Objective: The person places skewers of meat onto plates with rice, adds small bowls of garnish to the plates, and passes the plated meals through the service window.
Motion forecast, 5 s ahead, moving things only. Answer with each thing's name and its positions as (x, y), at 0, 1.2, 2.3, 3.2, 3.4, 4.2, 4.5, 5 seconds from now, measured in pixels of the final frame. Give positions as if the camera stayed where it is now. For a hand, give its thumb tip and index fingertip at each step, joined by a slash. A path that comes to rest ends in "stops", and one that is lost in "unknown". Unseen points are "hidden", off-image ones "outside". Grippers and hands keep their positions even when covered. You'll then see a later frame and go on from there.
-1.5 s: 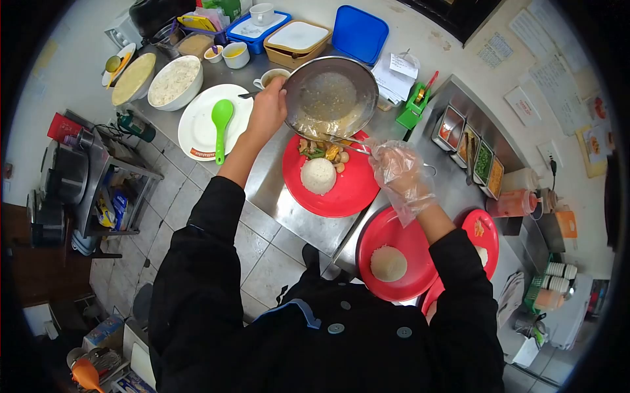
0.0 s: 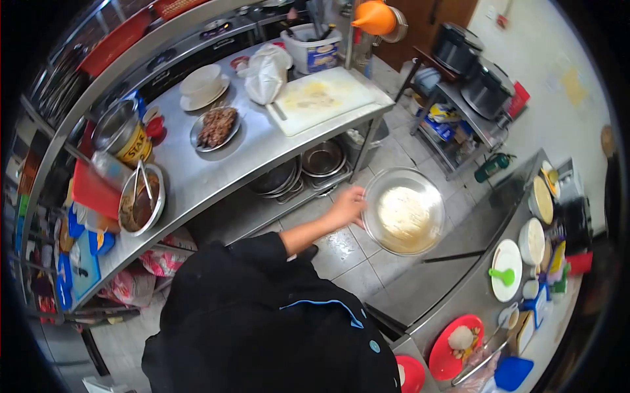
empty round metal plate: (404, 211) (173, 138) stops
round metal plate of skewers: (216, 129) (216, 129) (225, 134) (367, 185) (404, 231) (462, 297) (468, 308) (470, 323)
metal serving tongs: hidden hidden (261, 90) (432, 262) (430, 363) (443, 371) (467, 353) (459, 360)
grilled meat skewer: hidden hidden hidden (437, 205) (468, 329) (487, 352) stops
left hand: (368, 202)/(369, 194) (188, 159)/(190, 161) (205, 150)/(207, 151) (335, 154)/(333, 159) (381, 197)/(377, 199) (460, 269)/(457, 271) (472, 278)/(468, 276) (474, 293)/(471, 290)
right hand: (495, 352)/(481, 345) (321, 31)/(324, 28) (268, 89)/(273, 88) (419, 262)/(413, 262) (430, 365)/(426, 362) (448, 374)/(442, 377) (477, 366)/(473, 367) (465, 367)/(461, 371)

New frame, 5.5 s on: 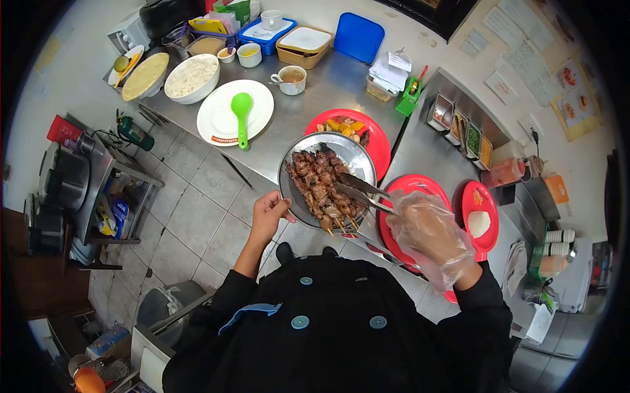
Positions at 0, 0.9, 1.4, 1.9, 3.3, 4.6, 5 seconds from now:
round metal plate of skewers: (327, 181) (323, 183) (309, 190) outside outside stops
metal serving tongs: (372, 195) (387, 183) (375, 181) (219, 271) outside stops
grilled meat skewer: (345, 182) (351, 164) (340, 173) hidden outside stops
left hand: (288, 199)/(288, 205) (283, 200)/(281, 208) (274, 206)/(274, 213) (241, 367)/(246, 368) outside outside outside
right hand: (400, 222)/(398, 204) (421, 205)/(417, 191) (406, 200)/(402, 191) (248, 304)/(231, 284) unknown

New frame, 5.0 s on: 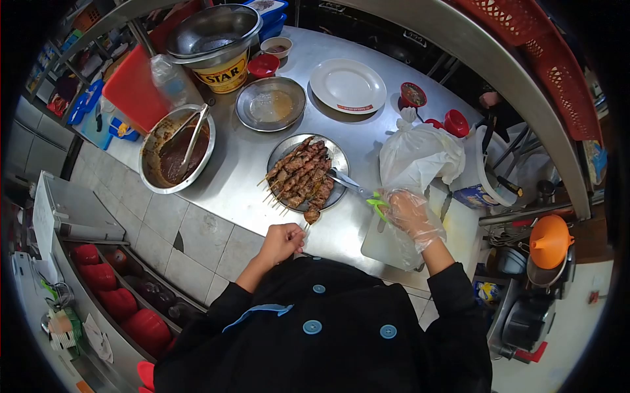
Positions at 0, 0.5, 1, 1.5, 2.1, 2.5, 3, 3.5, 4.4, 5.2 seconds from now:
green-handled scissors: (366, 196) (363, 204) (369, 211) (366, 217) (364, 222) (371, 222) (365, 236) (363, 237) (366, 231) (354, 236)
grilled meat skewer: (319, 198) (319, 207) (313, 212) (311, 214) (308, 213) (308, 214) (307, 220) (307, 218) (301, 221) (300, 222)
left hand: (303, 234)/(303, 240) (306, 246)/(305, 250) (286, 244)/(285, 250) (279, 241)/(276, 247) (273, 237)/(271, 241) (273, 236)/(270, 242) (273, 239)/(274, 247) (273, 242)/(272, 252) (265, 246)/(265, 255) (272, 246)/(270, 259)
right hand: (380, 207)/(381, 193) (378, 216)/(383, 209) (383, 225)/(393, 219) (380, 229)/(390, 226) (380, 235)/(392, 234) (383, 239)/(396, 229) (378, 254)/(385, 242) (373, 254)/(385, 244) (379, 244)/(392, 240) (364, 253)/(378, 251)

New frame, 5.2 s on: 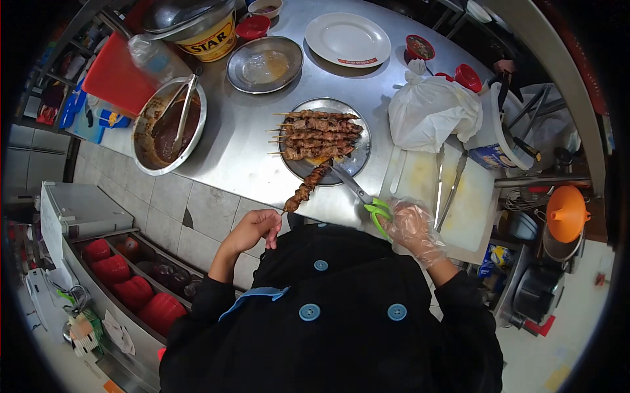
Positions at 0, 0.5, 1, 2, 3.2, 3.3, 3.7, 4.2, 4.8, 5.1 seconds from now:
green-handled scissors: (366, 199) (366, 198) (443, 203) hidden hidden hidden hidden hidden hidden hidden
grilled meat skewer: (306, 188) (304, 190) (315, 186) (329, 165) (337, 162) (339, 162) (381, 184) outside outside outside
left hand: (278, 217)/(277, 230) (271, 218)/(269, 229) (275, 207)/(274, 215) (290, 193)/(287, 194) (289, 163)/(284, 162) (291, 166)/(285, 167) (326, 226)/(327, 222) outside outside outside
right hand: (378, 218)/(393, 215) (379, 215)/(392, 206) (457, 227)/(457, 207) unknown

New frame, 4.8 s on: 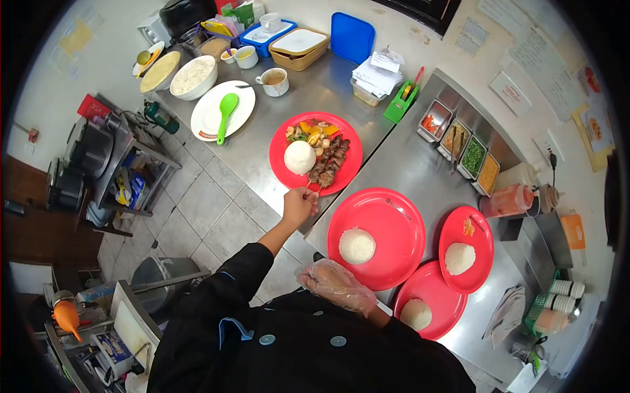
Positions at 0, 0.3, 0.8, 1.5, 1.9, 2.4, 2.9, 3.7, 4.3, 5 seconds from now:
grilled meat skewer: hidden hidden outside outside outside outside (267, 361) (475, 264) stops
grilled meat skewer: hidden hidden outside outside outside outside (302, 360) (480, 270) (477, 265) (477, 265)
gray cloth: (506, 314) (506, 314) (506, 314) (506, 314) (506, 314) (506, 314) (506, 314) (506, 314) (473, 342) (483, 360)
left hand: (318, 194)/(316, 198) (262, 227)/(255, 224) outside outside outside outside outside/(277, 388) (463, 289)/(459, 290) (460, 368)/(453, 351) (410, 307)/(403, 298)
right hand: (305, 279)/(306, 278) (271, 294)/(271, 290) outside outside outside outside outside (471, 298)/(464, 297) (474, 344)/(481, 333) (483, 360)/(498, 350)

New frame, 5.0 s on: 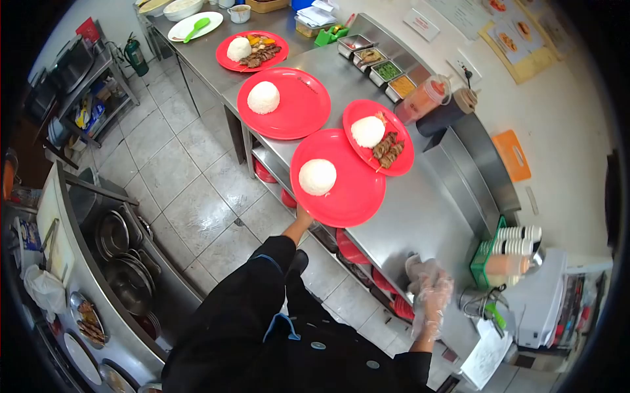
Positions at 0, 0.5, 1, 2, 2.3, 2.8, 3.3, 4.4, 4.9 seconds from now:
gray cloth: (423, 275) (419, 263) (418, 263) (269, 260) (327, 247) (421, 262) (461, 267) hidden hidden
empty red plate: hidden hidden (279, 185) (265, 170) (344, 173) (399, 238) (372, 229) (414, 202) (414, 202)
left hand: (319, 198)/(312, 186) (318, 187)/(310, 182) (289, 189)/(280, 185) (159, 279)/(157, 240) (287, 252)/(284, 209) (381, 226)/(376, 219) (382, 187)/(377, 186) (247, 208)/(251, 206) (134, 304)/(134, 301)
right hand: (424, 277)/(441, 266) (399, 266)/(421, 250) (409, 271)/(413, 257) (281, 295)/(267, 281) (339, 282)/(342, 256) (425, 290)/(440, 266) (473, 264)/(464, 249) (440, 246)/(439, 241) (340, 159)/(340, 143)

